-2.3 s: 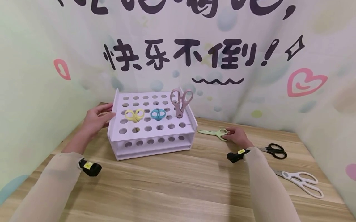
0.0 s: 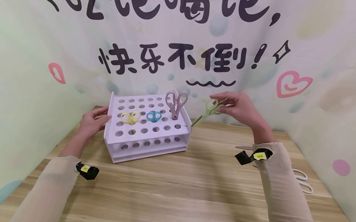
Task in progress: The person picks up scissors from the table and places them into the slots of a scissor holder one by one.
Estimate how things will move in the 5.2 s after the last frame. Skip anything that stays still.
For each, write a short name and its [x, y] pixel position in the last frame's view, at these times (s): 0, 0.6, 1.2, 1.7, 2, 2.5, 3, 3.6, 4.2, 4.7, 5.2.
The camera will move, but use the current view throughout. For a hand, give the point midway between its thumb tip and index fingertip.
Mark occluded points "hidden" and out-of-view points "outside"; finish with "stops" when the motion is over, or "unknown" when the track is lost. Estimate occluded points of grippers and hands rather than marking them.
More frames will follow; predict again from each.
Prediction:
light green scissors: [206, 114] [186, 116] [180, 122] stops
right hand: [212, 104] [191, 106] [180, 114] [177, 117] [176, 118] [175, 119] [183, 115] [222, 124] [258, 145] [279, 160] [292, 172]

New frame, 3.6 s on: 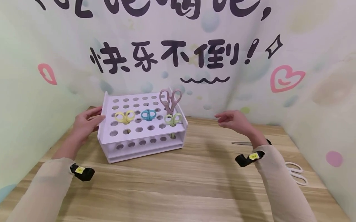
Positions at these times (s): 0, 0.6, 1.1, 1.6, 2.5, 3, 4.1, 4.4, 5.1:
white kitchen scissors: [289, 171] [289, 171] [289, 171] [289, 171] [277, 167] [278, 168] [276, 168] stops
right hand: [216, 121] [253, 141] [274, 155] [287, 166] [295, 171] [293, 172] [294, 165] [296, 164] [298, 154]

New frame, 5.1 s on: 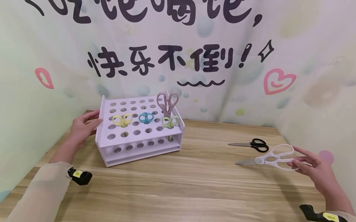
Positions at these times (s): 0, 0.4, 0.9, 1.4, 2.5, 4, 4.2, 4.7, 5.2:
white kitchen scissors: [268, 160] [264, 156] [241, 150] [210, 143] [164, 113] [149, 121] stops
right hand: [291, 154] [286, 148] [261, 137] [225, 126] [175, 86] [150, 101] [146, 103] stops

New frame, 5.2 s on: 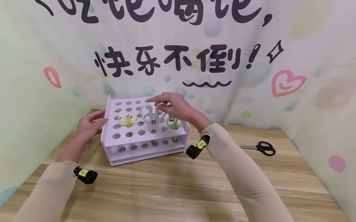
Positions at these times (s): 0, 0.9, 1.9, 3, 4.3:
right hand: [152, 104] [178, 102] [243, 138] [270, 150] [267, 150]

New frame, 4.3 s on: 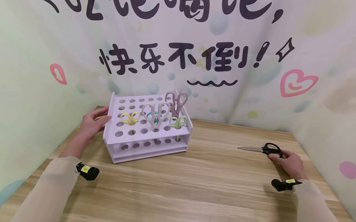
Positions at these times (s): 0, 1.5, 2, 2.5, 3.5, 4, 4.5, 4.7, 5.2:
black-handled scissors: [263, 149] [266, 144] [264, 141] [242, 135] [172, 124] [145, 110] [135, 105] [132, 110] [130, 123]
right hand: [274, 153] [281, 138] [274, 130] [255, 121] [185, 103] [155, 88] [138, 84] [134, 90] [131, 106]

